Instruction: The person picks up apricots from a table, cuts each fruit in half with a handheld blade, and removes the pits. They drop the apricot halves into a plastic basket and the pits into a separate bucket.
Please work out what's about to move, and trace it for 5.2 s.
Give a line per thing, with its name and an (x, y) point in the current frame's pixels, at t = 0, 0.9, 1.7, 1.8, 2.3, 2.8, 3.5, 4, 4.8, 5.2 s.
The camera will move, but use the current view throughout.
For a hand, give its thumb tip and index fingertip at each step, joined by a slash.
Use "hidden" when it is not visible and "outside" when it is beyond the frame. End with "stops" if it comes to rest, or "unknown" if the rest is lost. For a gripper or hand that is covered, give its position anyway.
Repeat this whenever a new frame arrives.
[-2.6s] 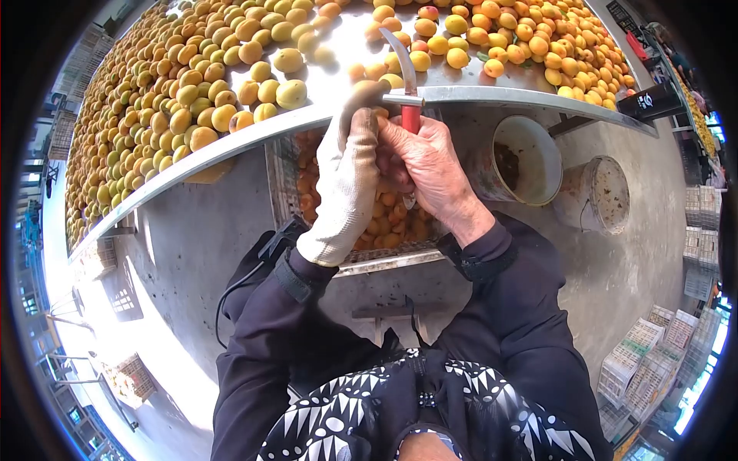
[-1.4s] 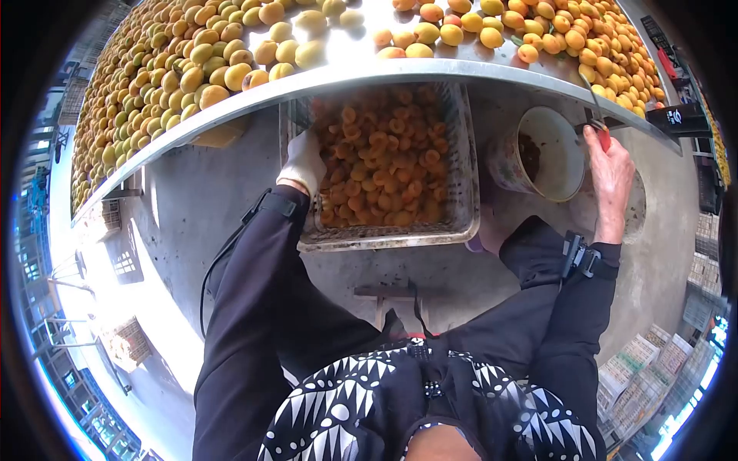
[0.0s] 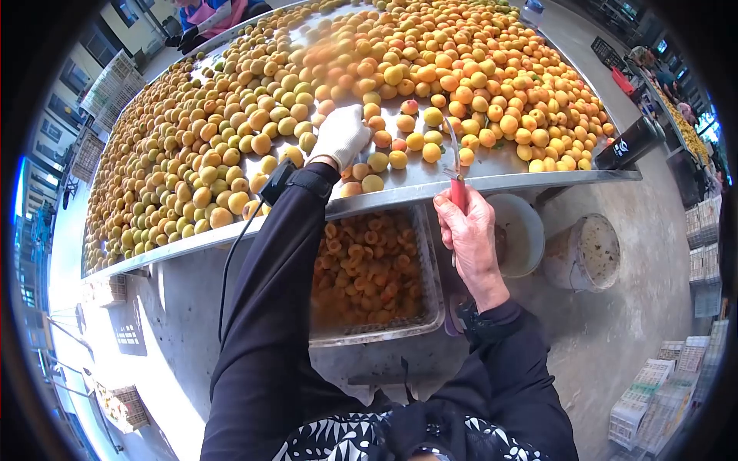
red-handled curved pitting knife: (458, 182) (397, 203) (340, 265) (341, 265) (344, 267) (337, 258) (346, 258) (347, 258) (355, 258) (386, 253)
orange apricot: hidden (374, 241) (288, 228) (288, 227) (290, 233) (299, 229) (303, 224) (300, 225) (312, 230) (298, 224)
left hand: (367, 126)/(361, 124) (387, 269)/(375, 223) (294, 246)/(279, 208) (294, 244)/(279, 208) (302, 249)/(276, 215) (279, 222)/(299, 214) (273, 213)/(304, 218) (308, 229)/(306, 214) (311, 225)/(321, 217) (277, 217)/(309, 211)
right hand: (438, 197)/(440, 202) (390, 211)/(383, 223) (336, 287)/(342, 271) (336, 285)/(341, 271) (332, 282)/(347, 274) (332, 273)/(347, 267) (342, 272)/(356, 265) (342, 273)/(356, 266) (351, 271)/(367, 265) (367, 263)/(389, 267)

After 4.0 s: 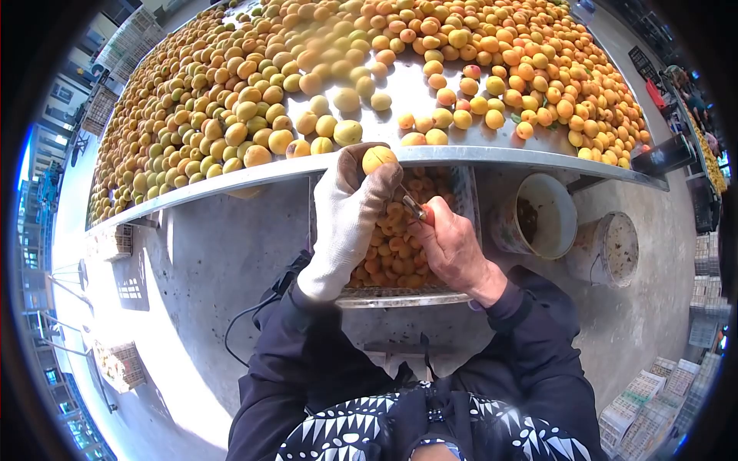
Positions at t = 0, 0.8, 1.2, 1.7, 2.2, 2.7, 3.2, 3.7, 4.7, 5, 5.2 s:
red-handled curved pitting knife: (417, 209) (422, 211) (455, 209) (455, 167) (469, 159) (416, 197) (430, 194) (436, 183) (558, 178) (593, 161) (559, 153)
orange apricot: (379, 163) (392, 170) (382, 159) (423, 198) (418, 191) (348, 190) (357, 200) (399, 220) hidden hidden hidden
left hand: (396, 166)/(383, 153) (399, 162)/(398, 159) (363, 146)/(390, 149) (449, 223)/(429, 179) (409, 203)/(407, 167) (347, 199)/(361, 180) (360, 196)/(373, 193) (425, 249)/(395, 194) (362, 232)/(354, 212) (368, 232)/(358, 216) (403, 233)/(397, 208)
right hand: (411, 224)/(426, 219) (417, 224)/(433, 220) (434, 218)/(454, 226) (440, 185)/(428, 191) (454, 176)/(438, 181) (402, 209)/(393, 206) (410, 209)/(406, 215) (415, 216)/(410, 211) (556, 196)/(565, 197) (574, 164)/(572, 169) (537, 165)/(537, 164)

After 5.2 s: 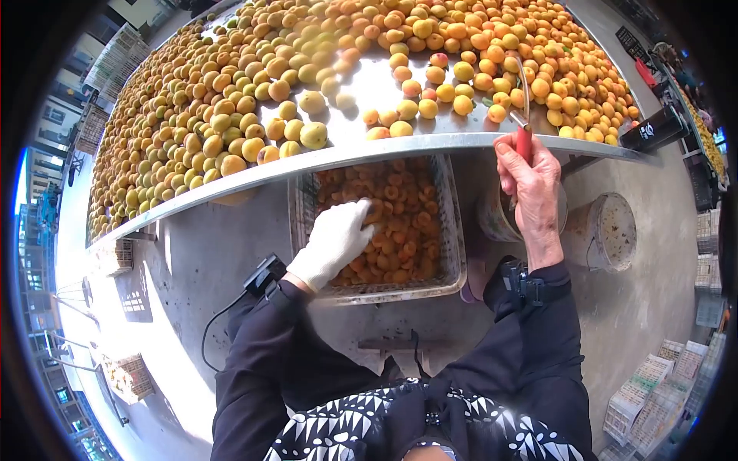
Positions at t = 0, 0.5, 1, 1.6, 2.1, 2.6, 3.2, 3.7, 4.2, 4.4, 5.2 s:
red-handled curved pitting knife: (524, 130) (484, 123) (491, 122) (457, 126) (420, 140) (397, 169) (389, 178) (389, 194) (374, 217) (366, 222) (357, 218)
yellow-green apricot: (407, 109) (407, 109) (412, 126) (420, 156) (378, 155) (353, 163) (358, 174) (360, 192) (350, 216) (345, 216) (330, 216)
left hand: (374, 228)/(367, 204) (384, 122)/(377, 103) (403, 104)/(399, 94) (440, 188)/(417, 133) (390, 178)/(363, 129) (357, 188)/(335, 138) (360, 197)/(343, 148) (354, 209)/(347, 163) (336, 236)/(334, 190) (330, 240)/(331, 197) (333, 224)/(324, 194)
right hand: (500, 145)/(501, 144) (461, 136)/(458, 142) (467, 137)/(467, 143) (455, 142)/(426, 135) (414, 152)/(395, 167) (386, 183)/(387, 192) (377, 195)/(385, 200) (374, 207)/(382, 197) (355, 230)/(366, 225) (347, 235)/(357, 230) (358, 219)/(359, 210)

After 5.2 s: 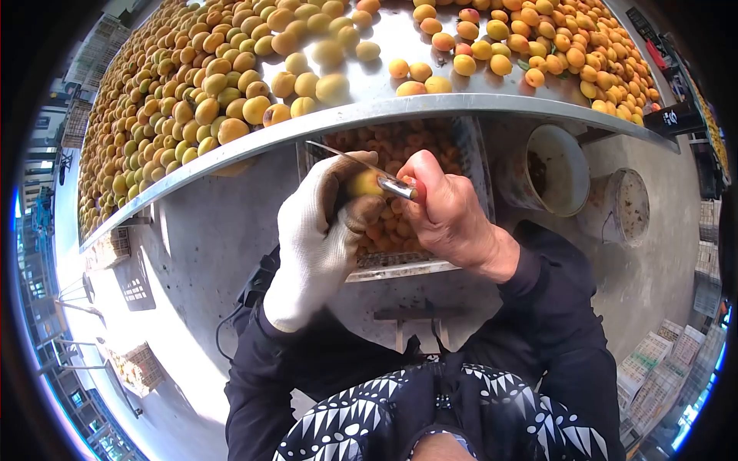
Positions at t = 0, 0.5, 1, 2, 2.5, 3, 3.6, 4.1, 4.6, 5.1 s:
red-handled curved pitting knife: (401, 188) (435, 139) (401, 185) (394, 181) (385, 174) (401, 158) (410, 151) (415, 148) (412, 147) (420, 158)
yellow-green apricot: (366, 186) (356, 158) (323, 122) (324, 127) (339, 122) (349, 113) (353, 102) (361, 95) (363, 98) (378, 111)
left hand: (385, 200)/(365, 160) (358, 167)/(362, 135) (325, 143)/(306, 92) (334, 141)/(300, 99) (308, 113)/(341, 107) (326, 104)/(348, 100) (356, 95)/(353, 91) (363, 85)/(362, 86) (368, 90)/(373, 92) (348, 91)/(388, 107)
right hand: (401, 189)/(405, 179) (423, 154)/(440, 143) (395, 209)/(408, 195) (387, 203)/(402, 194) (384, 194)/(399, 188) (400, 177)/(419, 170) (408, 170)/(428, 168) (410, 165)/(428, 164) (405, 166)/(425, 164) (411, 175)/(431, 172)

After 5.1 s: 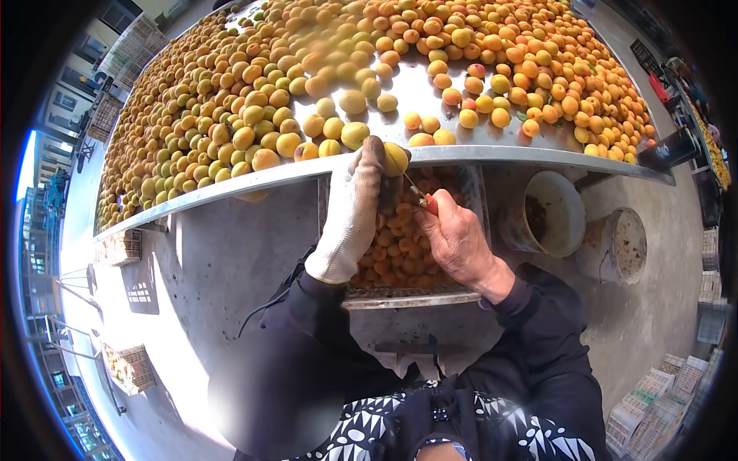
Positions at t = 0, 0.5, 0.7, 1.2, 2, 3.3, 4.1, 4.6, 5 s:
red-handled curved pitting knife: (423, 199) (426, 200) (434, 215) (443, 150) (424, 183) (543, 163) (491, 157) (493, 146) (490, 146)
yellow-green apricot: (392, 159) (400, 165) (375, 149) hidden hidden (439, 191) (413, 191) (407, 187) (410, 198)
left hand: (371, 143)/(400, 156) (380, 152)/(410, 159) (349, 132)/(391, 141) (418, 170)/(425, 159) (390, 160)/(418, 171) (414, 166)/(439, 166) (397, 179)/(415, 173) (388, 171)/(404, 177) (396, 180)/(405, 180)
right hand: (415, 212)/(432, 211) (423, 210)/(438, 208) (423, 220)/(441, 222) (435, 153)/(429, 174) (406, 188)/(430, 188) (511, 147)/(497, 174) (450, 137)/(450, 173) (475, 120)/(464, 170) (476, 120)/(466, 167)

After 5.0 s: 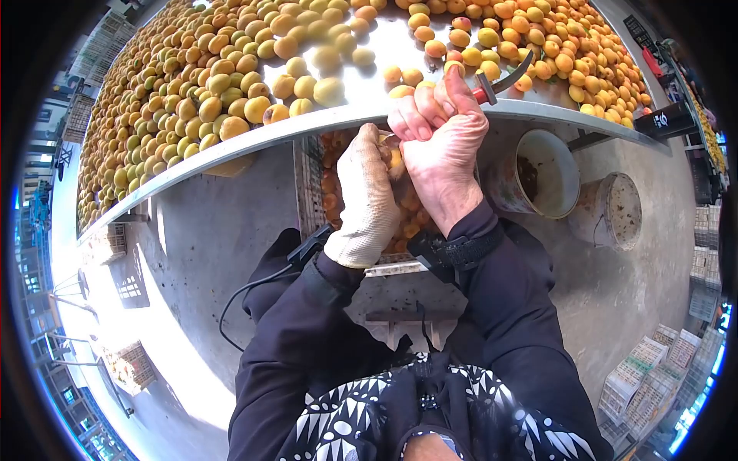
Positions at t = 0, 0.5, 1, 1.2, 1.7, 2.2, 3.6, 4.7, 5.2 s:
red-handled curved pitting knife: (483, 92) (504, 67) (393, 154) (426, 149) (576, 130) (504, 135) (487, 111) (433, 126) (446, 116)
yellow-green apricot: (392, 154) (387, 139) hidden hidden hidden hidden hidden hidden hidden
left hand: (376, 135)/(386, 136) (365, 116)/(393, 131) (415, 141)/(414, 125) (407, 129)/(411, 137) (394, 147)/(388, 140) (436, 170)/(430, 165) (334, 86)/(333, 67) (278, 42)/(270, 34) (290, 28)/(273, 22)
right hand: (466, 62)/(455, 116) (487, 50)/(471, 85) (414, 161)/(425, 137) (440, 159)/(450, 141) (568, 146)/(567, 151) (485, 149)/(488, 154) (458, 125)/(464, 135) (417, 152)/(425, 155) (429, 130)/(425, 135)

